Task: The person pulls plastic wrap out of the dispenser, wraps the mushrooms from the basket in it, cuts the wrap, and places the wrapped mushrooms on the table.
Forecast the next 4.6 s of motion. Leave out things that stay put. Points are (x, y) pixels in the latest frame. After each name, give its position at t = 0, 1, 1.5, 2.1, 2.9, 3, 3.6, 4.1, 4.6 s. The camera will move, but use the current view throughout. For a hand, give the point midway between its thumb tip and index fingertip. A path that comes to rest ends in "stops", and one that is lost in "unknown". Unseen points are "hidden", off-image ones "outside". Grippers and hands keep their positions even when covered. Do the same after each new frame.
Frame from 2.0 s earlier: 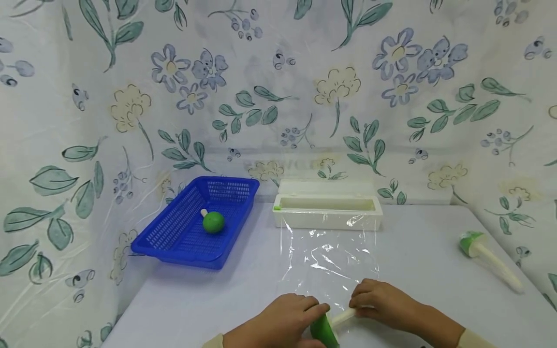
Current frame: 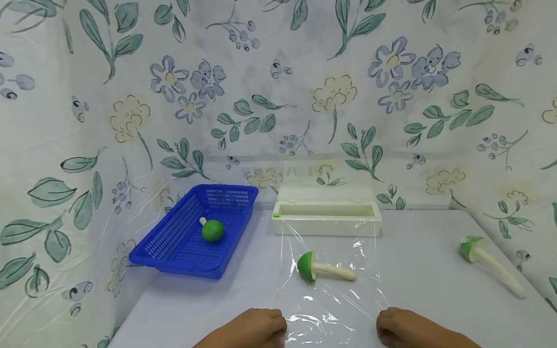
green-capped toy mushroom: (325, 270) (325, 270) (325, 270) (325, 270) (329, 255) (329, 254) (331, 246) (332, 238) (331, 240)
sheet of clear plastic wrap: (331, 290) (330, 261) (328, 248) (332, 247) (335, 247) (335, 247) (335, 244) (336, 237) (334, 238)
left hand: (268, 336) (267, 281) (276, 225) (277, 240) (279, 250) (282, 250) (288, 246) (288, 238) (284, 239)
right hand: (366, 337) (359, 287) (342, 235) (347, 250) (347, 261) (344, 262) (337, 252) (339, 245) (338, 244)

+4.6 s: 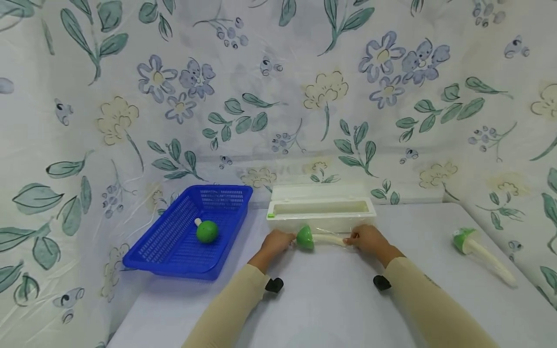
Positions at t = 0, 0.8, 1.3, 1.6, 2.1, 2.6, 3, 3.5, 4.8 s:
green-capped toy mushroom: (321, 239) (299, 234) (299, 234) (299, 234) (299, 234) (299, 234) (299, 234) (299, 234) (324, 232)
green slide cutter of the wrap dispenser: (271, 216) (271, 216) (270, 215) hidden hidden hidden hidden hidden (371, 211)
left hand: (279, 238) (261, 214) (267, 217) (265, 218) (267, 217) (267, 217) (267, 217) (267, 216) (286, 234)
right hand: (333, 241) (319, 224) (266, 215) (259, 218) (266, 217) (310, 215) (353, 215) (342, 214) (312, 232)

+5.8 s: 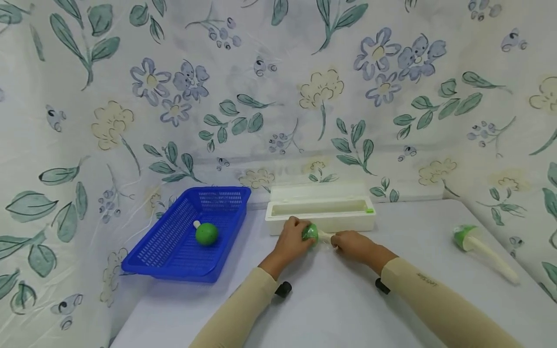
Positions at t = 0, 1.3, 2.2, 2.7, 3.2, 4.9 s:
green-capped toy mushroom: (322, 237) (317, 235) (309, 241) (310, 241) (318, 248) (449, 253)
sheet of clear plastic wrap: (324, 237) (318, 234) (309, 241) (310, 241) (319, 249) (448, 253)
left hand: (298, 229) (289, 214) (279, 218) (281, 218) (283, 216) (256, 215)
right hand: (320, 246) (314, 227) (302, 244) (297, 244) (313, 249) (436, 264)

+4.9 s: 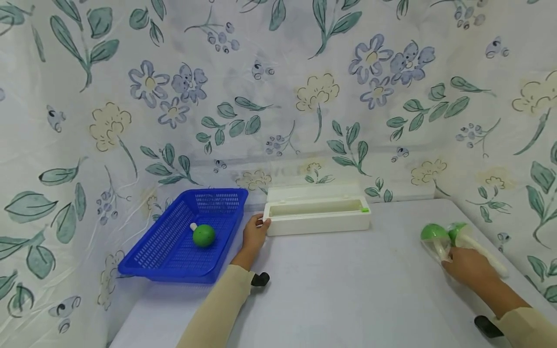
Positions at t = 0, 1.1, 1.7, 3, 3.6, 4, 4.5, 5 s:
green-capped toy mushroom: (441, 247) (434, 231) stops
sheet of clear plastic wrap: (440, 248) hidden (433, 231) stops
left hand: (253, 216) (256, 210) (268, 215) (285, 212) (281, 211) (283, 208) (283, 211) (280, 208)
right hand: (430, 260) (370, 222) (332, 213) (332, 200) stops

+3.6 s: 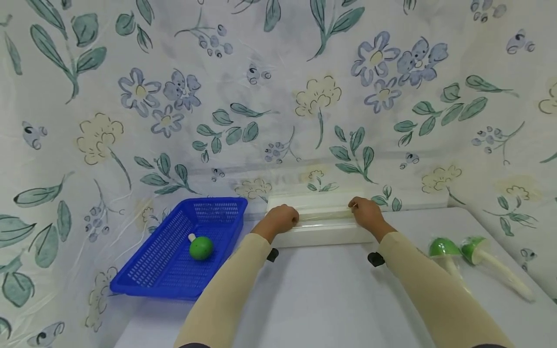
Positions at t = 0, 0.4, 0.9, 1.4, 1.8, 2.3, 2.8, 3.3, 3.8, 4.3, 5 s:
sheet of clear plastic wrap: (325, 217) (325, 217) (323, 216) (323, 217) (323, 217) (321, 217) (316, 216) (311, 212) (317, 214) (315, 212) (313, 201)
left hand: (281, 221) (283, 218) (284, 221) (280, 217) (280, 220) (276, 219) (268, 220) (256, 210) (265, 218) (264, 215) (257, 197)
right hand: (337, 206) (336, 206) (336, 207) (336, 208) (336, 209) (337, 209) (336, 208) (336, 205) (336, 205) (337, 203) (339, 189)

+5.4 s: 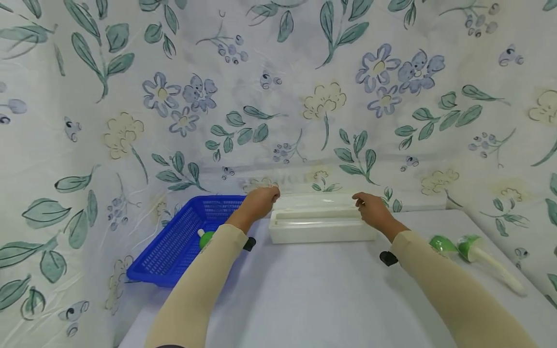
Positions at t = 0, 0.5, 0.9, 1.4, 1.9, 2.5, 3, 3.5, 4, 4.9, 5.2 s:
sheet of clear plastic wrap: (318, 203) (318, 204) (319, 195) (320, 187) (319, 179) (317, 171) (320, 179) (327, 232) (328, 287) (330, 289) (330, 291)
left hand: (265, 198) (265, 198) (265, 191) (261, 176) (257, 161) (248, 147) (244, 159) (247, 238) (260, 329) outside outside
right hand: (340, 201) (342, 201) (344, 180) (345, 167) (348, 148) (350, 130) (364, 144) (387, 246) (373, 337) outside outside

